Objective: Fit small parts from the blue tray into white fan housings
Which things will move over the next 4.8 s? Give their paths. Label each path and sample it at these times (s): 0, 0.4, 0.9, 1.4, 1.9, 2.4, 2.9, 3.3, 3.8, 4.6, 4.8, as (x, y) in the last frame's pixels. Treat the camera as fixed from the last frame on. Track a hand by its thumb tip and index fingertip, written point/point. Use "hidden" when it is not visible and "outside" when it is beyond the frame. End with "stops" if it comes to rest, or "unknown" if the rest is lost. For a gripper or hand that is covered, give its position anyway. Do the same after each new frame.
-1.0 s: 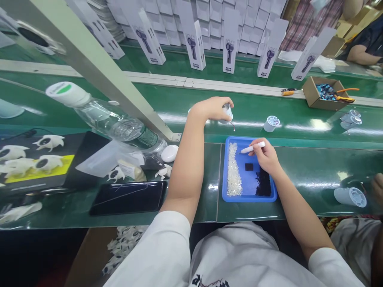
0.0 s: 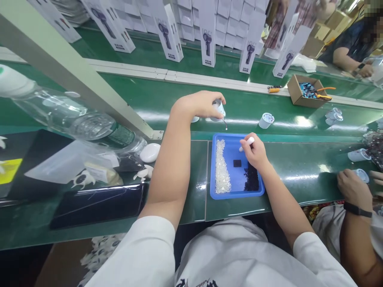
white pen-shaped tool: (247, 144) (252, 142) (258, 142) (268, 132) (269, 130) (268, 130) (270, 131) (250, 132) (252, 134) (255, 132) (260, 131)
white fan housing: (218, 111) (224, 100) (231, 88) (249, 107) (254, 109) (255, 107) (256, 110) (257, 112) (257, 117) (234, 117) (234, 117)
white fan housing: (195, 119) (195, 119) (195, 119) (195, 119) (195, 119) (195, 119) (195, 119) (195, 119) (195, 119) (215, 112) (218, 111)
left hand: (222, 118)/(223, 104) (230, 104)/(225, 87) (234, 83)/(220, 78) (249, 96)/(246, 102) (254, 100)/(247, 104) (254, 98)/(248, 103) (256, 101)/(250, 105) (254, 88)/(239, 108) (251, 102)/(241, 113) (228, 123)/(228, 115) (234, 122)/(234, 121)
right hand: (243, 138)/(246, 144) (250, 135)/(250, 141) (257, 135)/(254, 142) (273, 134)/(269, 132) (274, 131)/(269, 129) (274, 132)/(268, 129) (276, 131)/(269, 129) (251, 137)/(244, 137) (254, 135)/(241, 139) (254, 135)/(250, 133) (256, 135)/(258, 134)

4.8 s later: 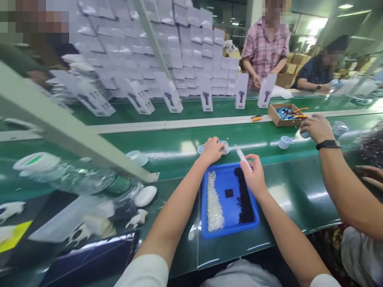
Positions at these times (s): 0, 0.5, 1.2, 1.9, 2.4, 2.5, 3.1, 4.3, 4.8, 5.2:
white pen-shaped tool: (243, 158) (229, 173) (229, 172) (236, 172) (240, 164) (240, 166) (239, 167) (237, 167) (237, 169) (237, 171)
white fan housing: (202, 149) (196, 128) (189, 123) (191, 123) (192, 121) (192, 123) (193, 122) (209, 124) (208, 126) (211, 128)
left hand: (223, 153)/(223, 152) (191, 116)/(187, 126) (183, 112)/(183, 118) (189, 117)/(187, 118) (190, 116)/(191, 118) (190, 115)/(191, 119) (189, 116)/(190, 119) (201, 120)/(204, 121) (204, 120)/(205, 123) (207, 121)/(207, 125)
right hand: (240, 163)/(243, 161) (225, 172)/(227, 171) (224, 171)/(228, 170) (232, 164)/(238, 170) (236, 161)/(238, 164) (236, 161)/(238, 164) (235, 161)/(237, 166) (232, 164)/(235, 170) (230, 166)/(234, 171) (230, 170)/(234, 175)

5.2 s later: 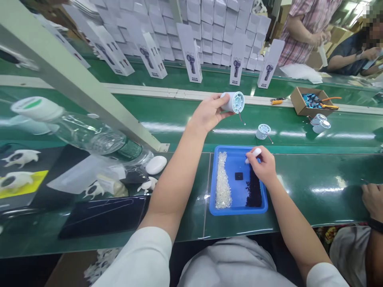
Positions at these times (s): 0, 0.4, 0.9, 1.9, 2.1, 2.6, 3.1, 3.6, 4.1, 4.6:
white pen-shaped tool: (253, 155) (250, 157) (265, 145) (248, 150) (248, 149) (256, 149) (253, 145) (257, 146) (252, 151) (251, 156)
white fan housing: (233, 102) (239, 111) (245, 125) (242, 134) (240, 133) (249, 130) (240, 132) (234, 133) (258, 134) (258, 134)
white fan housing: (154, 129) (154, 129) (154, 129) (154, 129) (154, 129) (154, 129) (154, 129) (190, 116) (221, 104) (211, 93)
left hand: (230, 93)/(228, 98) (239, 105)/(237, 107) (251, 119)/(247, 119) (246, 111)/(239, 127) (246, 115)/(240, 127) (269, 128)/(251, 125) unknown
right hand: (245, 154)/(249, 159) (244, 158)/(245, 157) (266, 144)/(266, 142) (244, 153)/(238, 154) (245, 153)/(238, 156) (252, 150)/(246, 150) (248, 151)/(244, 149) (251, 149)/(248, 146) (251, 147)/(254, 149) (254, 148)/(250, 152)

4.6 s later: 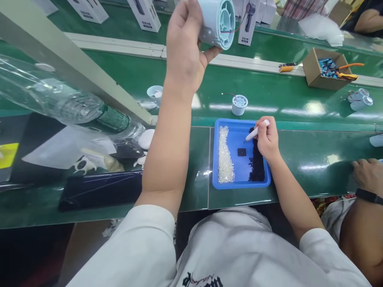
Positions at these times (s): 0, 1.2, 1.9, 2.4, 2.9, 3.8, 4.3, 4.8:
white pen-shaped tool: (257, 131) (263, 126) (255, 134) (251, 138) (280, 114) (250, 120) (263, 117) (261, 120)
white fan housing: (215, 22) hidden (216, 23) (257, 70) (269, 84) (301, 102) (278, 104) (264, 106)
left hand: outside outside outside/(201, 24) (250, 54)/(243, 68) (258, 72)/(248, 80) (258, 81)/(237, 87) unknown
right hand: (263, 121)/(257, 126) (267, 120)/(263, 124) (256, 124)/(255, 129) (250, 135)/(247, 135) (290, 118)/(283, 114) (246, 124)/(240, 126) (256, 119)/(255, 127) (254, 120)/(260, 121)

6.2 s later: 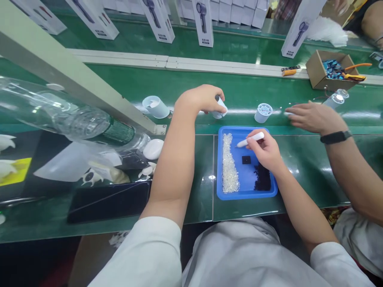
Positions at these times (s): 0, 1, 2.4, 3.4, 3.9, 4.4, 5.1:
white pen-shaped tool: (251, 140) (260, 135) (279, 126) (258, 129) (261, 130) (270, 127) (258, 136)
white fan housing: (219, 108) (226, 87) (258, 102) (260, 106) (259, 112) (272, 99) (250, 113)
left hand: (225, 113)/(223, 106) (230, 89)/(226, 79) (260, 89)/(257, 95) (262, 79)/(247, 100) (251, 89)/(245, 101) (275, 94)/(260, 96) (238, 98)/(238, 98)
right hand: (246, 139)/(248, 140) (256, 131)/(254, 131) (280, 124)/(278, 122) (257, 133)/(251, 134) (260, 134)/(252, 141) (266, 129)/(258, 125) (258, 131)/(259, 132)

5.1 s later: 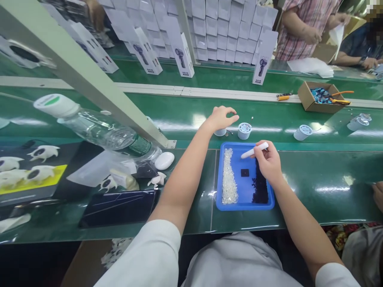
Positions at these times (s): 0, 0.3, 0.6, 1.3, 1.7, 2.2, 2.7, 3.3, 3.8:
white pen-shaped tool: (254, 150) (247, 151) (247, 152) (259, 151) (264, 147) (264, 146) (260, 150) stops
white fan housing: (220, 131) (221, 129) (218, 117) (217, 115) (216, 106) (215, 99) (218, 99) (228, 98) (227, 95)
left hand: (237, 118)/(238, 118) (225, 132)/(229, 126) (224, 122)/(226, 113) (225, 120)/(224, 104) (227, 106)/(213, 88) (226, 96)/(204, 82) (227, 99)/(213, 90) (232, 99)/(224, 94) (229, 83)/(221, 91)
right hand: (253, 146)/(255, 146) (245, 151)/(247, 149) (245, 151)/(247, 149) (255, 147)/(258, 151) (262, 141)/(263, 145) (260, 142)/(263, 146) (257, 146)/(259, 148) (256, 147)/(256, 149) (254, 147)/(254, 150)

